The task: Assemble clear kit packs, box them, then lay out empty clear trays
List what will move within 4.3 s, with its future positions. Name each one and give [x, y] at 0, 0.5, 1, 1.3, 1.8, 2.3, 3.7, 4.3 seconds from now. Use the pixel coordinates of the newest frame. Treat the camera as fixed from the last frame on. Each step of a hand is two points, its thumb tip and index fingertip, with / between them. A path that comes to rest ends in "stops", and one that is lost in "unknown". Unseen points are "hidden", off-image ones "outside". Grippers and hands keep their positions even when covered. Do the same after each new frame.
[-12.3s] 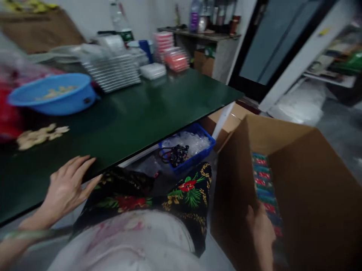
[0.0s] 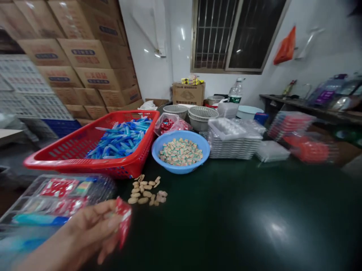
small red and white packet: [123, 221] [126, 220] outside outside [141, 169] hidden hidden hidden
small green and tan eraser: hidden [111, 242] hidden hidden hidden [62, 247] hidden hidden
left hand: [122, 218]/[125, 208] [121, 224]/[133, 216] outside outside unknown

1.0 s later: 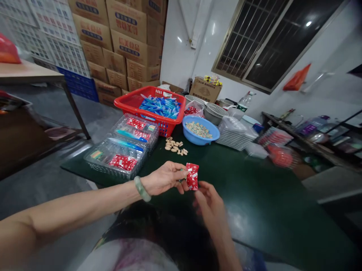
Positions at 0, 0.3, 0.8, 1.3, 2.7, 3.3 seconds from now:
small red and white packet: [192, 176] [180, 180] [187, 126] hidden hidden hidden
left hand: [192, 172]/[194, 178] [180, 180]/[177, 192] unknown
right hand: [198, 194]/[195, 187] [178, 183]/[174, 185] [188, 123]/[186, 128] [174, 128]/[173, 129] [225, 97]/[220, 100] [203, 138]/[203, 133]

